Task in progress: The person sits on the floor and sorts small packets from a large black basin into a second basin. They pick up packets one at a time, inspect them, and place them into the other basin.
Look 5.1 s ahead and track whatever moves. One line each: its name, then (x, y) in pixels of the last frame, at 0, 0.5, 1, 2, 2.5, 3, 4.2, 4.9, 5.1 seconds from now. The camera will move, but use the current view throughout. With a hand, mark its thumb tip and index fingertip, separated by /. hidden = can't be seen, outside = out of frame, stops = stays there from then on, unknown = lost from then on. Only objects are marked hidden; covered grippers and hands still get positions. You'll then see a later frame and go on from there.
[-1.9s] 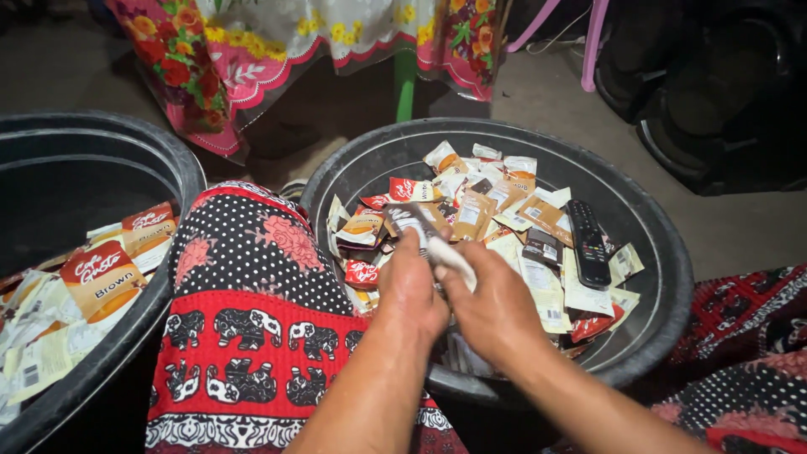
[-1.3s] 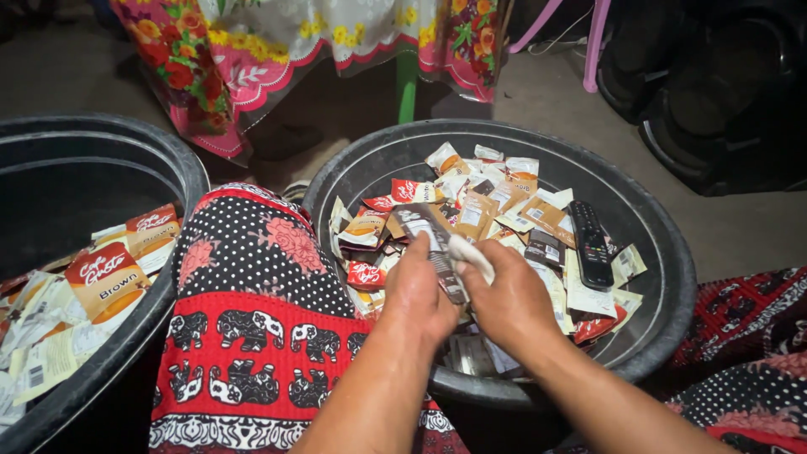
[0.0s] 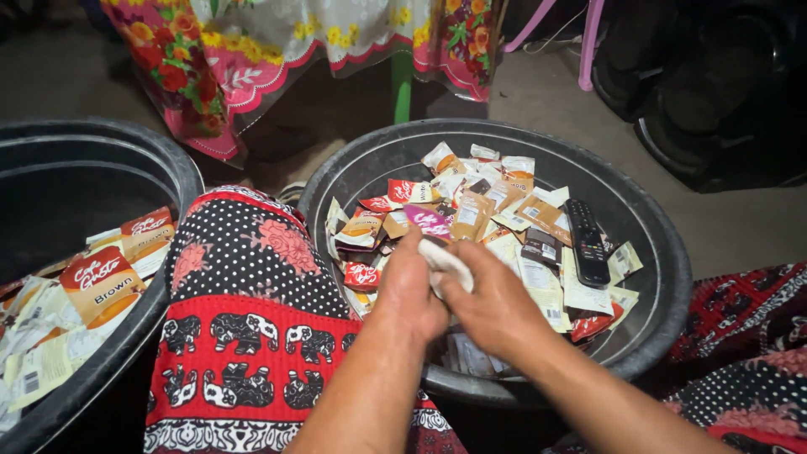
purple-topped brown coffee sachet: (430, 233) (441, 239) (454, 248) (483, 273) (477, 304) (450, 314) (466, 291) (408, 242) (354, 237)
white wiping cloth: (445, 262) (462, 255) (479, 240) (502, 239) (488, 233) (445, 253) (495, 259) (485, 327) (485, 327)
left hand: (413, 228)/(450, 236) (421, 237)/(446, 232) (437, 251)/(448, 241) (464, 238)/(487, 245) (447, 237)/(484, 239) (419, 230)/(464, 234) (449, 239)/(467, 239) (373, 228)/(391, 216) (306, 218)/(327, 201)
right hand: (441, 279)/(443, 261) (461, 265)/(471, 240) (471, 253)/(482, 244) (492, 245)/(492, 239) (475, 247)/(486, 243) (445, 267)/(446, 238) (500, 230)/(511, 229) (419, 222)/(406, 223) (360, 212)/(344, 220)

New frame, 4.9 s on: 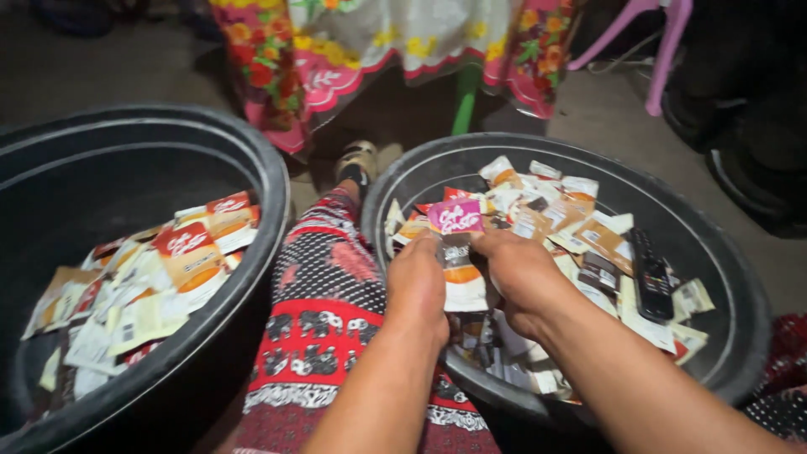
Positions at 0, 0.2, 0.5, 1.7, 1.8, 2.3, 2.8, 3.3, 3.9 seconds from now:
purple-topped brown coffee sachet: (459, 252) (407, 243) (269, 225) hidden hidden (230, 250) stops
white wiping cloth: (511, 347) (511, 347) (511, 347) (511, 347) (511, 347) (511, 347) (511, 347) (510, 347) (533, 288)
left hand: (431, 236)/(447, 226) (370, 222)/(389, 207) (208, 210)/(237, 197) (82, 234)/(160, 195) (119, 220)/(194, 183) (391, 183)/(431, 179) (506, 223)/(512, 225) (485, 275)/(479, 288) (538, 269)/(540, 284)
right hand: (477, 234)/(462, 234) (422, 220)/(404, 226) (291, 219)/(284, 219) (301, 156)/(269, 190) (342, 154)/(302, 186) (566, 186)/(504, 204) (548, 286)/(543, 283) (536, 338)/(533, 307) (565, 276)/(551, 287)

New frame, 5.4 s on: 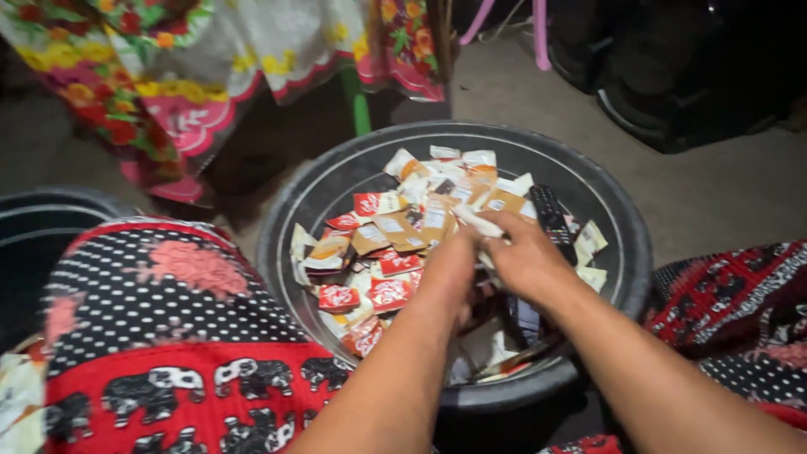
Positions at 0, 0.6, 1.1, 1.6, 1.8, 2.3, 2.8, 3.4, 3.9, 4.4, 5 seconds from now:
white wiping cloth: (479, 226) (457, 233) (446, 239) (425, 261) (454, 237) (447, 239) (426, 256) (454, 219) (471, 217) (460, 228) (453, 242)
red-topped white coffee sachet: (480, 256) (454, 262) (434, 245) (397, 228) (428, 243) (430, 244) (411, 234) (448, 273) (463, 283) (454, 277) (448, 283)
left hand: (477, 234)/(491, 246) (426, 219)/(459, 214) (409, 219)/(440, 216) (375, 217)/(413, 212) (399, 215)/(431, 207) (401, 217)/(444, 212) (374, 212)/(435, 209) (407, 208)/(472, 211) (437, 220)/(480, 222) (426, 220)/(461, 223) (418, 223)/(448, 224)
right hand: (487, 237)/(484, 213) (447, 238)/(456, 220) (433, 251)/(438, 236) (419, 269)/(424, 255) (431, 243)/(442, 228) (431, 249)/(433, 233) (422, 263)/(420, 246) (445, 228)/(440, 205) (455, 225)/(457, 205) (449, 241)/(448, 222) (445, 252)/(446, 235)

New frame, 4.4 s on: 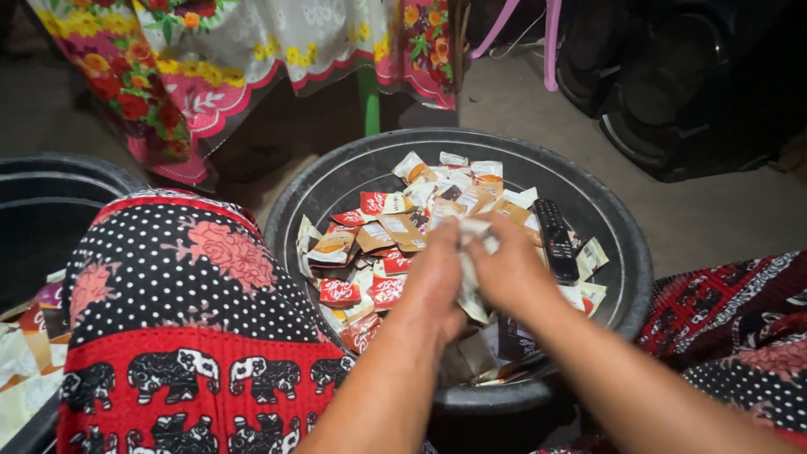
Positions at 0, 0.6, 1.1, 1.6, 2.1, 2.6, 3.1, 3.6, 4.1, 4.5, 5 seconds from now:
white wiping cloth: (477, 231) (467, 244) (479, 232) (501, 232) (483, 229) (471, 234) (452, 250) (449, 252) (442, 260) (491, 233) (491, 231)
red-topped white coffee sachet: (469, 277) (461, 283) (470, 281) (474, 280) (468, 263) (453, 252) (431, 246) (427, 233) (412, 226) (469, 258) (479, 271)
left hand: (447, 220)/(479, 225) (438, 222)/(466, 226) (435, 220)/(471, 225) (448, 225)/(468, 225) (443, 212)/(490, 221) (426, 208)/(481, 212) (415, 208)/(456, 219) (406, 208)/(452, 215) (381, 201)/(433, 204) (440, 209)/(495, 211) (446, 219)/(508, 221)
right hand: (468, 242)/(467, 224) (463, 253)/(463, 236) (469, 235)/(467, 219) (491, 232)/(486, 224) (467, 231)/(469, 221) (457, 237)/(457, 223) (446, 256)/(445, 235) (442, 255)/(437, 240) (440, 269)/(436, 249) (474, 238)/(476, 220) (480, 236)/(477, 215)

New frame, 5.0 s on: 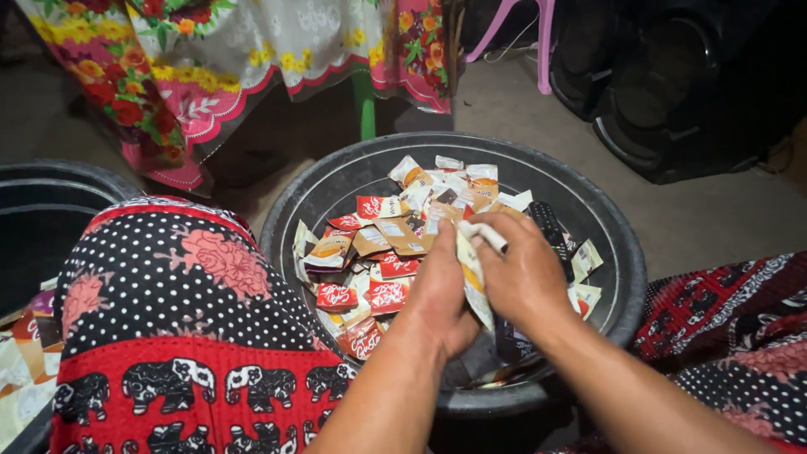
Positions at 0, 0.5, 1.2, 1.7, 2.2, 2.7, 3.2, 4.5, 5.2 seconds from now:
white wiping cloth: (484, 235) (498, 227) (476, 234) (487, 229) (493, 222) (496, 221) (499, 218) (493, 219) (487, 211)
left hand: (440, 223)/(501, 225) (475, 237)/(505, 234) (446, 227)/(490, 229) (459, 227)/(494, 230) (461, 228)/(497, 227) (465, 227)/(498, 230) (467, 229)/(497, 229) (456, 229)/(482, 224) (461, 232)/(468, 231)
right hand: (473, 240)/(470, 219) (489, 233)/(488, 214) (467, 242)/(462, 221) (480, 235)/(479, 219) (483, 227)/(483, 212) (488, 225)/(489, 214) (490, 225)/(495, 214) (488, 224)/(494, 211) (473, 218)/(470, 204)

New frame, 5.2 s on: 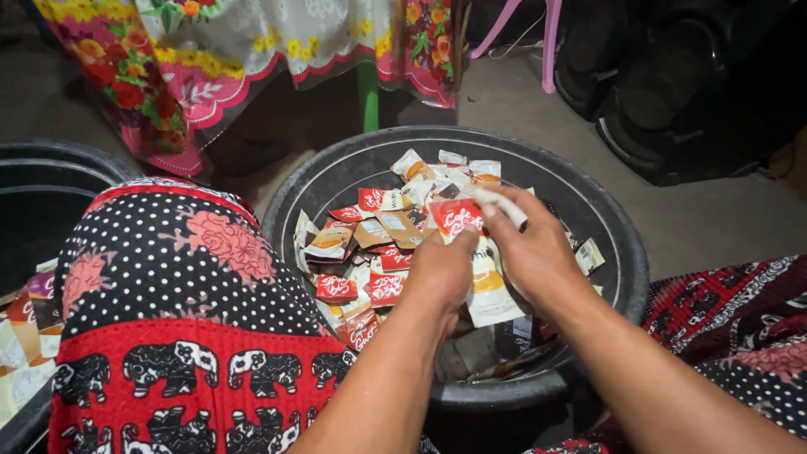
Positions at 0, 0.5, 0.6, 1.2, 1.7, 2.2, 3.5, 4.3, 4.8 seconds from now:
white wiping cloth: (499, 206) (482, 241) (492, 234) (493, 225) (481, 237) (480, 232) (453, 257) (500, 231) (495, 225)
red-topped white coffee sachet: (478, 260) (429, 237) (449, 233) (473, 253) (460, 243) (461, 241) (433, 228) (472, 260) (481, 273)
left hand: (471, 227)/(477, 226) (411, 216)/(372, 220) (425, 219)/(379, 210) (457, 214)/(499, 212) (440, 208)/(484, 209) (433, 202)/(487, 199) (400, 203)/(449, 191) (449, 204)/(497, 208) (456, 220)/(497, 222)
right hand: (485, 212)/(482, 198) (461, 255)/(469, 235) (466, 247)/(472, 226) (476, 227)/(483, 209) (469, 242)/(472, 220) (467, 235)/(464, 218) (445, 257)/(442, 249) (488, 232)/(488, 223) (481, 226)/(486, 211)

